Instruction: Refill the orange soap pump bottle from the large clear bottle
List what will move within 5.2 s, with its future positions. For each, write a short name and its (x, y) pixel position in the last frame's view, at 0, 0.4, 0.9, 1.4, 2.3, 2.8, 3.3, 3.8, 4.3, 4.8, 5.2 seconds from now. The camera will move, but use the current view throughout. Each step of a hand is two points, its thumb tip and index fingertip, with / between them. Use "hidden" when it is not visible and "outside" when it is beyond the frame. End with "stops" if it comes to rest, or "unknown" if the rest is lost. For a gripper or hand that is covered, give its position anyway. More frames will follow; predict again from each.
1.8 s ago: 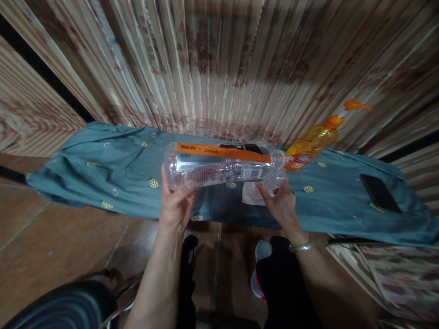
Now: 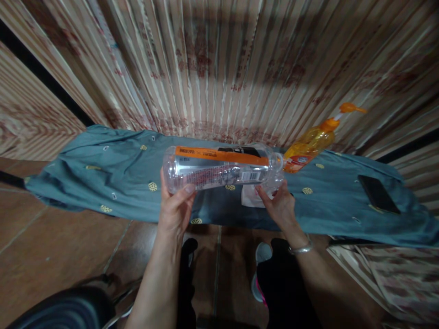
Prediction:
left hand: (196, 183)/(176, 157) (196, 184)/(177, 158) (196, 183)/(176, 156) (197, 183)/(177, 157) (197, 184)/(178, 160) (200, 181)/(184, 160) (198, 177)/(185, 159) (199, 171)/(186, 148) (195, 175)/(181, 152) (190, 178)/(176, 156) (189, 181)/(174, 161)

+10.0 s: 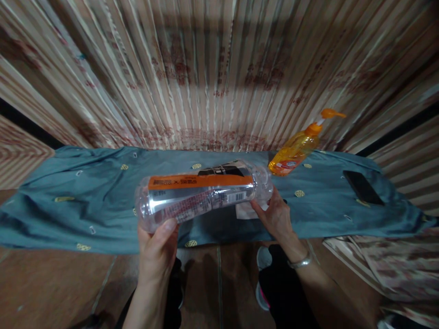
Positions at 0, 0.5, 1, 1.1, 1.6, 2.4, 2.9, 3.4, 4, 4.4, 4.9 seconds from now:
left hand: (178, 211)/(157, 183) (178, 212)/(158, 183) (178, 212)/(159, 184) (178, 212)/(158, 184) (178, 213)/(162, 187) (180, 213)/(166, 190) (180, 213)/(160, 184) stops

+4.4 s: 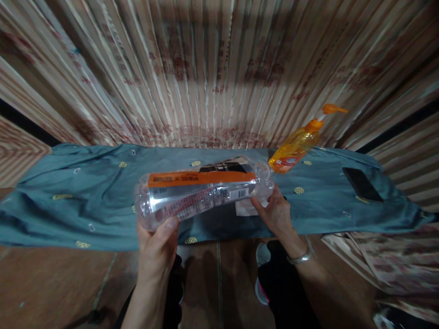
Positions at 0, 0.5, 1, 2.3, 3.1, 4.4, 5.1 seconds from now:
left hand: (180, 209)/(154, 178) (180, 210)/(156, 179) (182, 209)/(159, 180) (182, 210)/(155, 177) (183, 210)/(154, 178) (181, 210)/(156, 179) (181, 211)/(161, 186)

